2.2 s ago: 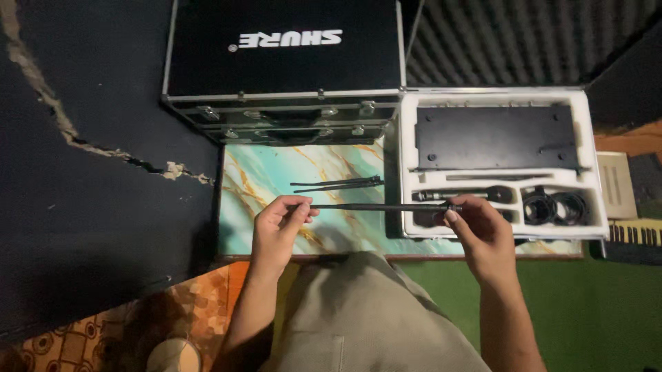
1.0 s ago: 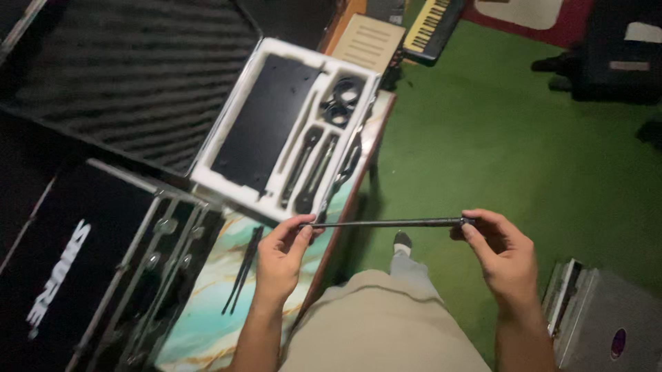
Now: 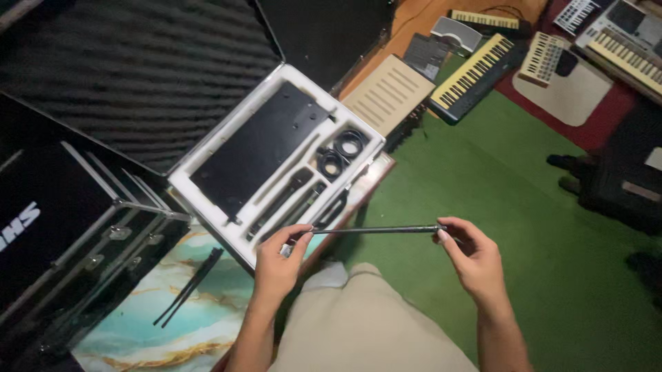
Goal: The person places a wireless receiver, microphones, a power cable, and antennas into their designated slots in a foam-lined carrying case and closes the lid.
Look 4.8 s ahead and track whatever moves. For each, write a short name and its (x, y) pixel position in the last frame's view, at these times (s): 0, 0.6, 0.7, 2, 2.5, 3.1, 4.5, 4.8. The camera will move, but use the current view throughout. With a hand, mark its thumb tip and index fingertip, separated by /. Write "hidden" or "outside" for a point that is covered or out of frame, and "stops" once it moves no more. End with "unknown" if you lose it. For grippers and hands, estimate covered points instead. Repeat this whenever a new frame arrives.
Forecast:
black rod antenna: (375, 229) (332, 168) (327, 161) (309, 150) (300, 147) (281, 148) stops
left hand: (308, 236)/(307, 226) (266, 180)/(263, 175) (271, 173)/(267, 170) (275, 164)/(271, 161) (265, 163)/(256, 158) (260, 264)/(232, 269) outside outside
right hand: (441, 235)/(440, 221) (368, 131)/(362, 124) (358, 115)/(352, 108) (332, 109)/(325, 102) (326, 104)/(317, 94) (299, 133)/(285, 130) (197, 304)/(172, 304) (148, 324)/(125, 317)

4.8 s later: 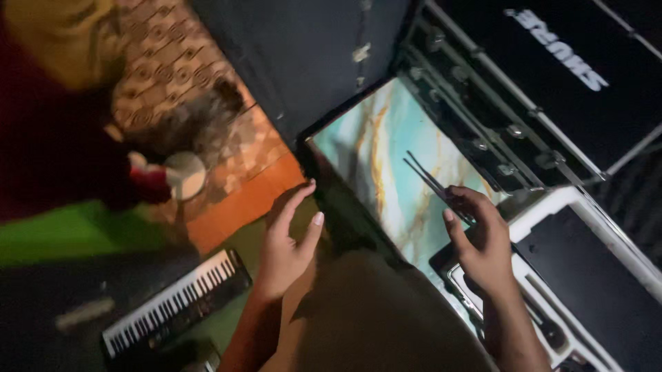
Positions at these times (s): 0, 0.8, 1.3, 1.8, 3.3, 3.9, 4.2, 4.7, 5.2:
black rod antenna: (434, 189) (434, 189) (422, 151) (415, 161) (432, 166) (432, 210) (428, 290) outside outside
left hand: (319, 215)/(310, 188) (387, 104)/(401, 88) (394, 130)/(398, 124) (391, 136)/(393, 131) (394, 106)/(394, 114) (416, 138)/(420, 142) (442, 213)/(445, 217) outside outside
right hand: (447, 215)/(454, 191) (460, 185)/(477, 178) (445, 179)/(460, 171) (451, 185)/(449, 185) (490, 208)/(482, 206) (472, 278)/(469, 273) outside outside outside

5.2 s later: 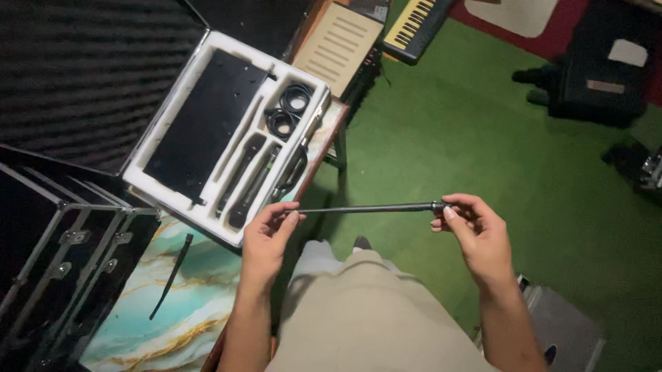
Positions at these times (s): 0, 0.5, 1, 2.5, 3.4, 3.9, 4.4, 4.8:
black rod antenna: (371, 209) (314, 163) (258, 115) (238, 95) (235, 96) (219, 89) (224, 109) (224, 109)
left hand: (295, 215)/(295, 203) (235, 177)/(233, 167) (194, 151)/(191, 146) (205, 123)/(201, 122) (208, 125)/(204, 122) (192, 115)/(173, 111) (137, 129)/(104, 129) (185, 244)/(149, 252)
right hand: (448, 211)/(445, 198) (374, 155)/(372, 144) (299, 73)/(293, 66) (253, 52)/(247, 48) (259, 56)/(248, 54) (241, 48)/(228, 41) outside (208, 69)/(186, 67)

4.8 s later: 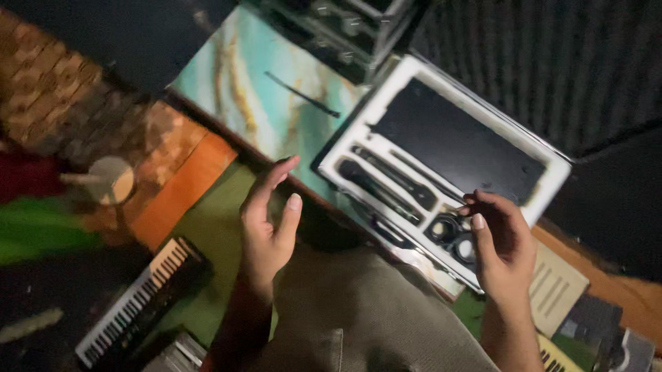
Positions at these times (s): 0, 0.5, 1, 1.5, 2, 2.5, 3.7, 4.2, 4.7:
black rod antenna: (302, 95) (302, 95) (302, 95) (302, 95) (302, 95) (302, 95) (252, 29) (245, 31) (251, 53)
left hand: (295, 196)/(292, 162) (145, 248)/(134, 223) (76, 189)/(66, 167) (79, 85)/(74, 66) outside outside (214, 1)/outside outside (254, 40)/(261, 28)
right hand: (475, 219)/(479, 196) (315, 211)/(314, 190) (236, 157)/(239, 136) (221, 82)/(224, 62) (223, 18)/(236, 4) (261, 30)/(275, 21) (273, 42)/(278, 32) (271, 44)/(279, 36) (276, 62)/(289, 55)

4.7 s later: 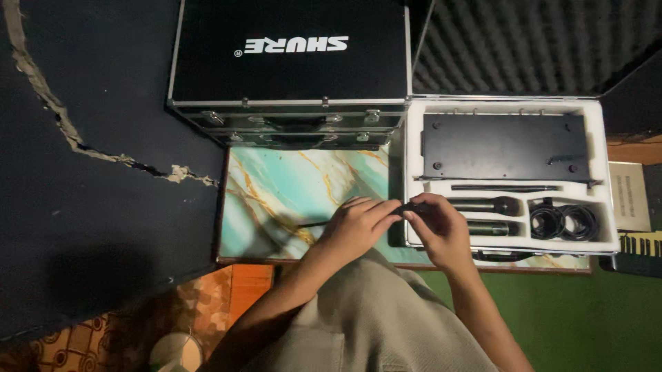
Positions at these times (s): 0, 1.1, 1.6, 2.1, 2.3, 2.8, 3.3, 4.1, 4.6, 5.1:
black rod antenna: (362, 216) (454, 223) (544, 205) (592, 163) (567, 164) (575, 157) (590, 151) (616, 145) (623, 142) outside
left hand: (396, 219)/(397, 204) (388, 209)/(389, 201) (452, 205)/(453, 193) (477, 185)/(476, 177) (466, 180)/(465, 173) (470, 179)/(467, 171) (467, 181)/(463, 172) (465, 188)/(460, 172) (465, 188)/(460, 168) (470, 186)/(463, 165)
right hand: (409, 215)/(415, 200) (516, 249)/(510, 238) (581, 227)/(582, 217) (587, 181)/(587, 177) (562, 179)/(563, 174) (558, 182)/(559, 173) (566, 184)/(559, 172) (558, 181)/(557, 172) (550, 188)/(554, 167) (552, 182)/(558, 162)

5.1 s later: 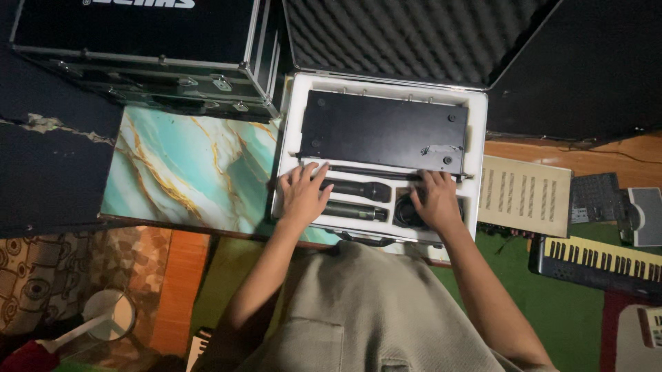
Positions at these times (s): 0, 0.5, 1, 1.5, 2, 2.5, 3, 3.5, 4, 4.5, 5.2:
foam-lined carrying case lid: (409, 39) (409, 39) (409, 39) (409, 39) (409, 39) (409, 39) (409, 39) (409, 39) (409, 39) (402, 141) (402, 128)
left hand: (331, 187)/(327, 165) (319, 197)/(306, 163) (321, 205)/(308, 168) (325, 206)/(313, 167) (339, 209)/(328, 167) (343, 206)/(334, 165) (334, 203)/(321, 162) (335, 188)/(320, 143) (336, 155)/(319, 100) (345, 109)/(330, 56) (321, 122)/(313, 92)
right hand: (413, 191)/(421, 172) (456, 208)/(472, 176) (455, 216)/(474, 184) (450, 216)/(470, 185) (444, 214)/(469, 182) (440, 215)/(464, 184) (439, 211)/(461, 177) (441, 190)/(468, 154) (492, 146)/(539, 102) (498, 119)/(534, 82) (487, 142)/(503, 107)

